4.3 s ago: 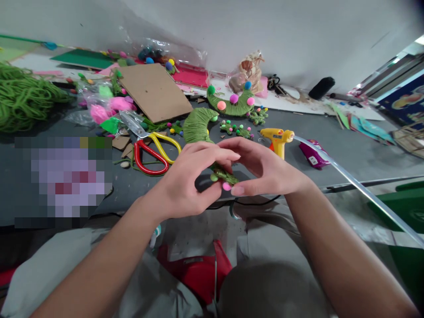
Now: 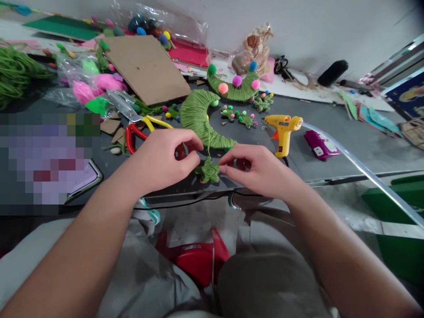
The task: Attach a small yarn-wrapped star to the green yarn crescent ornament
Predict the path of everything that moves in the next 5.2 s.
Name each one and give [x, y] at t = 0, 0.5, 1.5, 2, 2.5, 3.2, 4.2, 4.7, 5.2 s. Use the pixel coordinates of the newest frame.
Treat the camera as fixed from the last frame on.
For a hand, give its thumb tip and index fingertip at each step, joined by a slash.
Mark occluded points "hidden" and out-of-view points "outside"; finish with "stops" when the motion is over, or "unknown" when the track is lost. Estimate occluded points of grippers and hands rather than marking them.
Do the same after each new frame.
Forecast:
yellow hot glue gun: [285, 127] [285, 127] [285, 127] [285, 127] [296, 119] [257, 156] [261, 177] [267, 192] [259, 189]
left hand: [195, 155]/[200, 155] [201, 157]/[209, 159] [212, 152]/[206, 162] [209, 155]/[203, 163] [207, 155]/[204, 157] [201, 150]/[199, 157] [199, 154]/[196, 164] [203, 159]/[202, 161] [197, 157]/[198, 163]
right hand: [222, 168]/[220, 171] [209, 159]/[212, 163] [208, 164]/[213, 175] [276, 157]/[310, 171] [282, 129]/[280, 132] [241, 166]/[249, 175] [235, 177]/[243, 182] [236, 185]/[243, 185] [233, 184]/[234, 180]

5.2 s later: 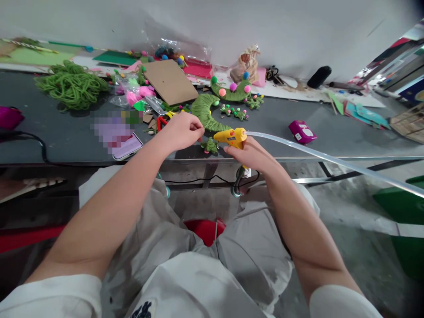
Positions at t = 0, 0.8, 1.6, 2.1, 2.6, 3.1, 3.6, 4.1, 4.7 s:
right hand: [225, 149]/[227, 150] [225, 148]/[225, 148] [227, 153]/[231, 155] [227, 154]/[234, 157] [227, 155]/[228, 155] [227, 154]/[229, 155] [227, 155]/[228, 156] [227, 153]/[229, 153] [226, 149]/[223, 144]

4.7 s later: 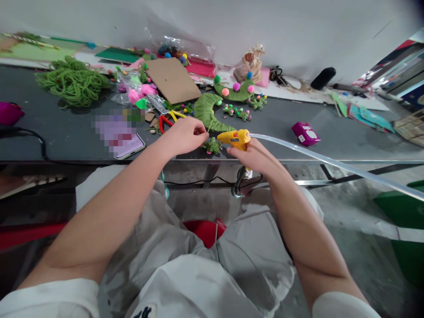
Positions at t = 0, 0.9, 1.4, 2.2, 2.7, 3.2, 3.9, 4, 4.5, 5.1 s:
yellow hot glue gun: [237, 139] [266, 119] stops
left hand: [206, 136]/[203, 142] [211, 142]/[210, 140] [211, 142]/[210, 138] [214, 146]/[207, 133] [205, 143]/[205, 134] [211, 153]/[208, 141] stops
right hand: [229, 150]/[225, 145] [255, 122]/[261, 126] [259, 136]/[269, 139] [211, 131]/[215, 139] [213, 129]/[214, 133] [212, 136]/[217, 137] [207, 139]/[220, 141] [206, 137]/[222, 141] [208, 138]/[223, 142] [211, 139]/[219, 139]

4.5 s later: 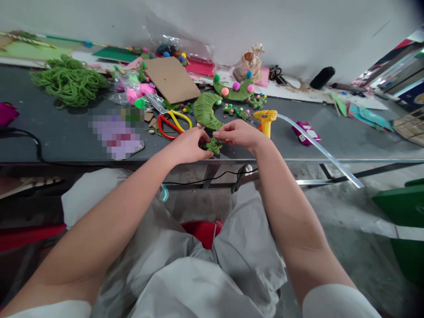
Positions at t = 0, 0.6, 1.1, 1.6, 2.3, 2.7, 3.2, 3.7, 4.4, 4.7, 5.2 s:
right hand: [208, 138]/[224, 141] [211, 138]/[219, 138] [215, 139]/[222, 138] [217, 133]/[229, 143] [212, 144]/[219, 142] [214, 140]/[218, 140] [217, 134]/[220, 136] [216, 136]/[213, 138] [219, 135]/[214, 135] [216, 140]/[214, 138] [216, 140]/[212, 139]

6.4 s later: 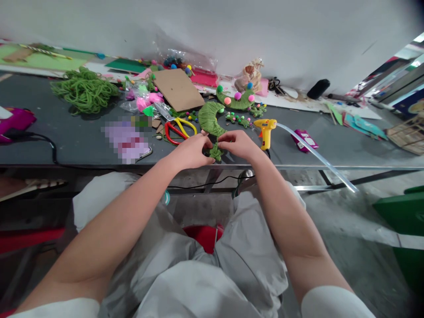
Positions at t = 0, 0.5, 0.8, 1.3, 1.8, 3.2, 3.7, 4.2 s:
right hand: [219, 146]/[216, 145] [220, 146]/[217, 145] [219, 147]/[216, 146] [219, 148]/[217, 146] [221, 146]/[218, 146] [227, 134]/[226, 140] [226, 148]/[221, 150] [226, 151]/[218, 148]

